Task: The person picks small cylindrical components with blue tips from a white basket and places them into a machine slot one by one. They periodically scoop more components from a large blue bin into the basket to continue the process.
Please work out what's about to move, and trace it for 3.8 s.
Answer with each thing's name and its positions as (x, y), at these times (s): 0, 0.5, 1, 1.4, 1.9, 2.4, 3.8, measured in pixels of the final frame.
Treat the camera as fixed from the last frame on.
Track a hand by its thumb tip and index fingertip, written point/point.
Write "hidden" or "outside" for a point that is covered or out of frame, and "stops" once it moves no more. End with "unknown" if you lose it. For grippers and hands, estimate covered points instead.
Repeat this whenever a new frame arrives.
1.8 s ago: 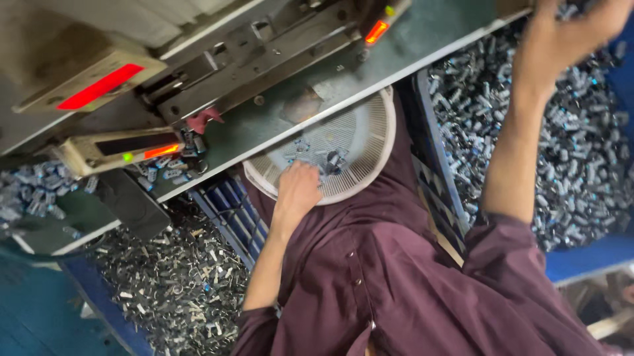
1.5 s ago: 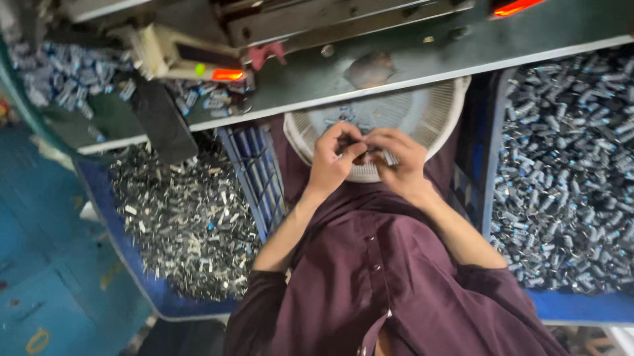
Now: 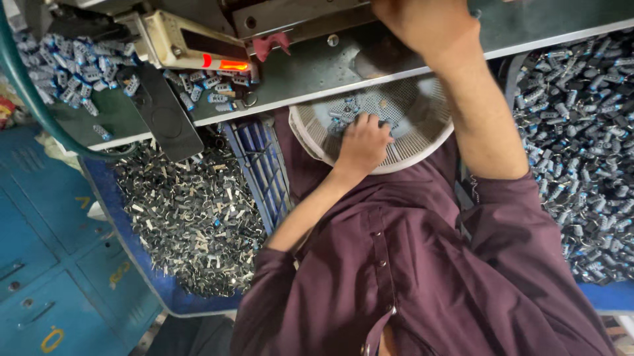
grey cylindrical component with blue tip: hidden hidden (374, 137) (368, 142) (382, 94) hidden hidden
small black part with metal tab: hidden hidden hidden hidden (329, 155) (296, 186) (318, 152)
left hand: (390, 139)/(384, 132) (378, 151)/(380, 137) (365, 147)/(356, 139) (346, 156)/(351, 145) (322, 154)/(318, 150) (284, 175)/(309, 174) (335, 155)/(328, 145)

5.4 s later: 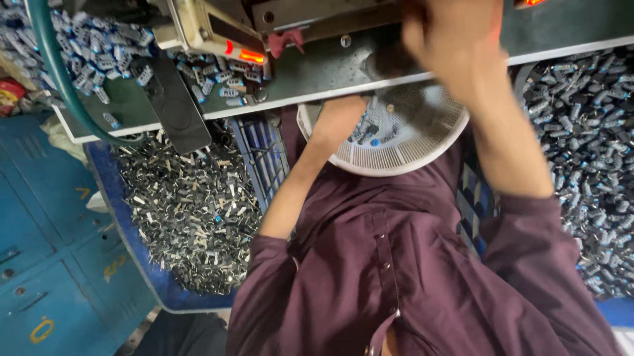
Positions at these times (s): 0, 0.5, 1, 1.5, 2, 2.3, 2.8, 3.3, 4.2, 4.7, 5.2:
grey cylindrical component with blue tip: hidden (377, 125) (374, 139) (354, 121) (352, 123) (351, 124) (337, 124) hidden hidden hidden hidden
grey cylindrical component with blue tip: hidden hidden hidden hidden hidden hidden hidden hidden hidden (400, 119) (414, 118)
left hand: (361, 105)/(363, 99) (367, 128)/(374, 121) (360, 141)/(375, 131) (348, 119)/(347, 113) (338, 82)/(338, 77) (341, 135)/(335, 127) (329, 125)/(325, 125) (353, 56)/(358, 42) (349, 131)/(355, 125) (382, 135)/(381, 118) (386, 139)/(378, 134)
right hand: (427, 25)/(422, 10) (580, 51)/(586, 36) (545, 66)/(559, 63) (390, 131)/(397, 129) (385, 134)/(388, 131) (384, 135)/(388, 132) (378, 142)/(381, 139) (383, 142)/(381, 135) (380, 136)/(368, 124) (399, 130)/(400, 112) (405, 124)/(425, 113)

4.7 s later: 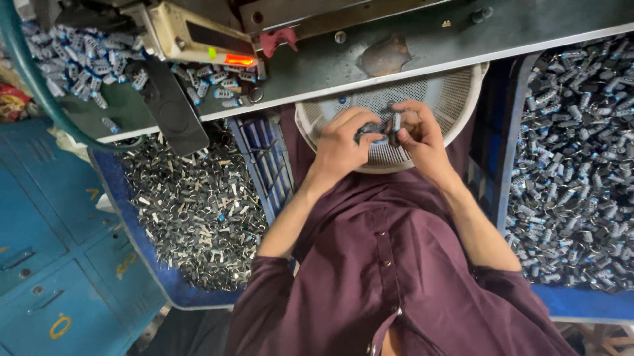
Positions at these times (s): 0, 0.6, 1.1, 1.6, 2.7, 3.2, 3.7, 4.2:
grey cylindrical component with blue tip: (396, 122) (410, 121) hidden hidden hidden hidden hidden hidden
grey cylindrical component with blue tip: hidden hidden hidden hidden hidden (415, 137) (428, 140) hidden
left hand: (377, 139)/(376, 122) (380, 145)/(372, 141) (349, 127)/(352, 103) (352, 128)/(354, 127) (405, 119)/(411, 109) (413, 143)/(422, 128) (427, 139)/(434, 124) (361, 128)/(364, 110)
right hand: (396, 133)/(396, 115) (401, 128)/(421, 116) (408, 8)/outside unknown

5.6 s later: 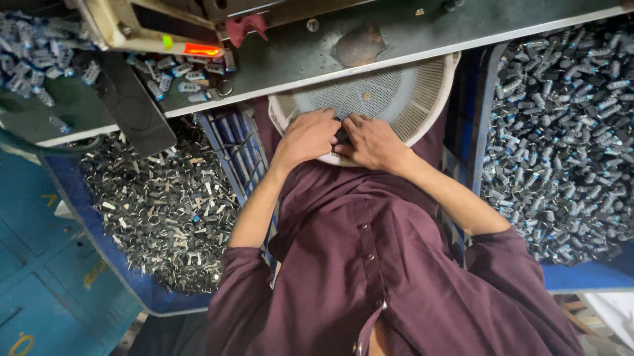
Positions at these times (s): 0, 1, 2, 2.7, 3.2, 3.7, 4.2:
handful of grey components with blue tips: hidden (372, 116) (398, 124) (372, 111) (377, 123) (385, 139) (380, 142)
grey cylindrical component with blue tip: hidden hidden hidden hidden (334, 110) (351, 109) (367, 123)
left hand: (332, 139)/(331, 134) (324, 143)/(326, 138) (336, 148)/(344, 139) (379, 134)/(397, 122) (318, 93)/(335, 97) (343, 112)/(350, 101) (373, 133)/(370, 119)
right hand: (336, 147)/(348, 130) (367, 106)/(361, 117) (399, 108)/(381, 118) (380, 100)/(370, 106) (386, 103)/(376, 103) (386, 113)/(378, 116) (370, 126)/(362, 123)

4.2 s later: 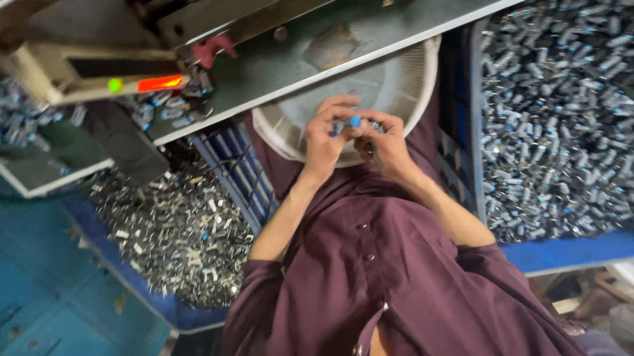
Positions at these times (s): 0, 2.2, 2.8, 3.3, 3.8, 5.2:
left hand: (362, 131)/(357, 118) (326, 114)/(332, 98) (362, 118)/(369, 105) (311, 111)/(314, 92) (315, 116)/(322, 103) (312, 139)/(326, 124)
right hand: (360, 123)/(352, 122) (527, 24)/(532, 30) (379, 111)/(371, 100) unknown

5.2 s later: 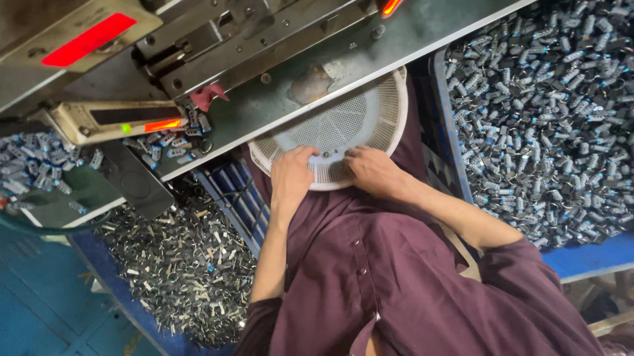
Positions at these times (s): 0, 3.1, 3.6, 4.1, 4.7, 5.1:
left hand: (305, 167)/(317, 152) (345, 159)/(340, 147) (352, 147)/(345, 135) (374, 178)/(360, 157) (514, 175)/(541, 149) (498, 169)/(553, 144)

